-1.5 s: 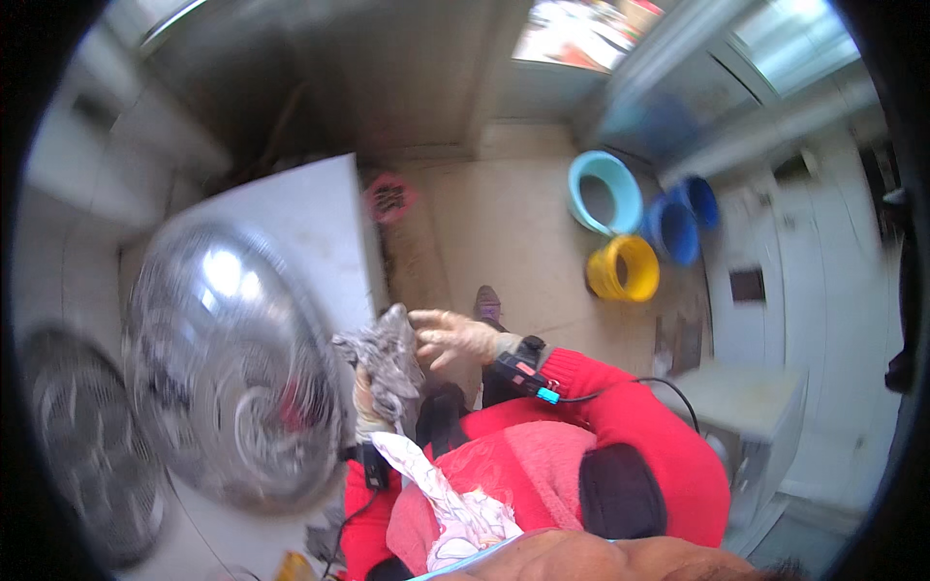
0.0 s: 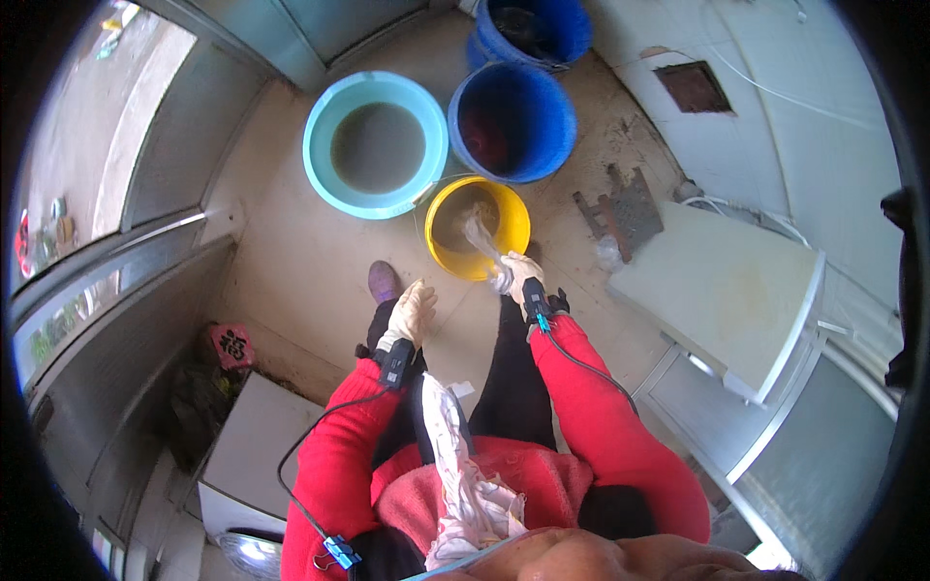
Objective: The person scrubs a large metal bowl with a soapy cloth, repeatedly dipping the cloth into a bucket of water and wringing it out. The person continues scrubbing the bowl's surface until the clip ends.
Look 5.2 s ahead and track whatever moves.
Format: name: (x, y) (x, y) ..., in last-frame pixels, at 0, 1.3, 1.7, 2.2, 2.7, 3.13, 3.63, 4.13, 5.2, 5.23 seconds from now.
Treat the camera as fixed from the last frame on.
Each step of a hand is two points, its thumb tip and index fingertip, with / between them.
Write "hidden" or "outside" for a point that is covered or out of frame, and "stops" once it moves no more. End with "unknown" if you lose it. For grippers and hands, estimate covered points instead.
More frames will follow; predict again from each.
wet grey cleaning cloth: (484, 244) (486, 218) (478, 224) (507, 246) (504, 239) (499, 235) (497, 236) (478, 203) (493, 237) (494, 242)
left hand: (417, 284)/(421, 281) (480, 285)/(483, 277) (482, 281)/(488, 275) (497, 247)/(500, 238) (480, 253)/(480, 243) (490, 244)/(495, 235) (490, 238)/(488, 234) (457, 271)/(455, 262) (493, 252)/(488, 247) (493, 254)/(489, 248)
right hand: (506, 257)/(505, 250) (478, 232)/(477, 229) (482, 242)/(475, 231) (523, 239)/(513, 219) (504, 237)/(499, 220) (504, 243)/(504, 232) (495, 233)/(495, 223) (485, 215)/(490, 204) (507, 217)/(505, 203) (505, 215)/(506, 202)

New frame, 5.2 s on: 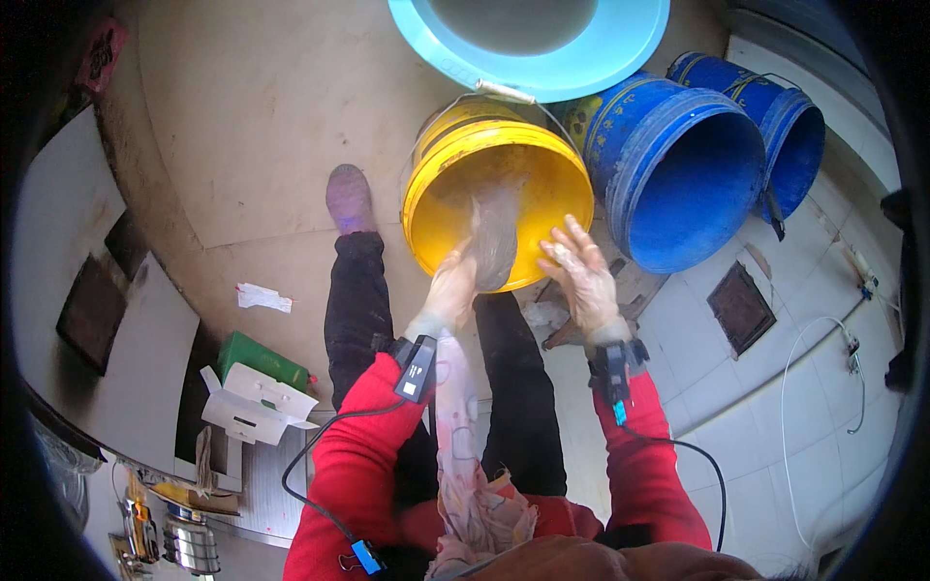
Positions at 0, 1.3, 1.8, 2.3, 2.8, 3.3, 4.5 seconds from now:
wet grey cleaning cloth: (494, 237) (517, 264) (507, 251) (519, 267) (512, 298) (551, 333) outside
left hand: (481, 252)/(476, 231) (496, 275)/(515, 274) (514, 274)/(510, 242) (512, 260)/(503, 248) (547, 316)/(542, 304) (512, 293)/(507, 258) (190, 561)/(176, 543)
right hand: (563, 249)/(566, 224) (579, 249)/(524, 204) (491, 268)/(500, 251) (513, 271)/(518, 277) (523, 283)/(516, 267) (575, 298)/(574, 257) unknown

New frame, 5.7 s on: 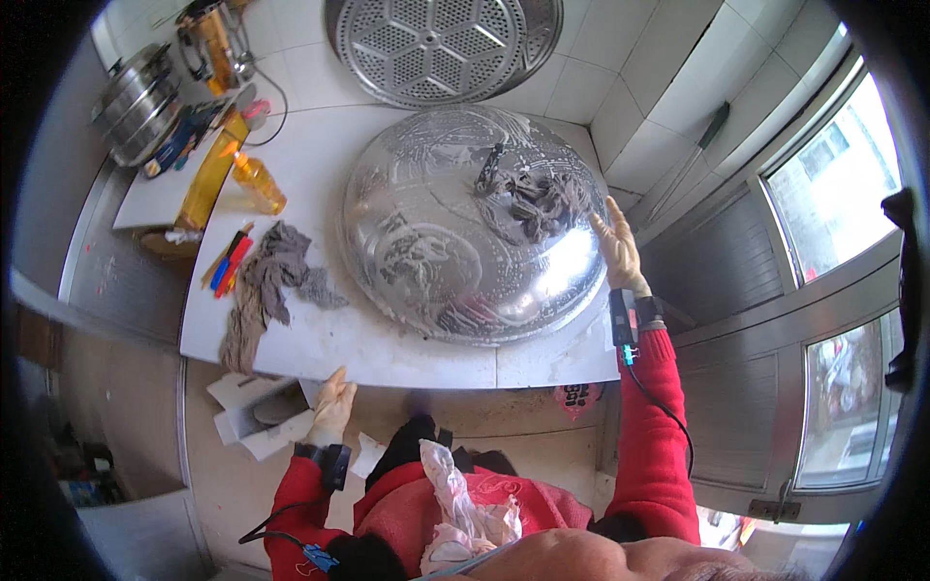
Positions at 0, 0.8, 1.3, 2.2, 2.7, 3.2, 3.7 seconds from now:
wet grey cleaning cloth: (538, 203) (504, 222) (511, 172) (573, 162) (481, 255) (539, 245) (536, 221)
left hand: (353, 386)/(344, 370) (442, 274)/(437, 212) (441, 275)/(435, 214) (432, 285)/(428, 217) (434, 280)/(431, 212) (439, 278)/(436, 211) (442, 273)/(438, 210)
right hand: (592, 219)/(603, 202) (500, 233)/(487, 205) (498, 198)/(497, 174) (581, 166)/(578, 147) (493, 289)/(475, 255) (538, 271)/(534, 248) (570, 203)/(587, 181)

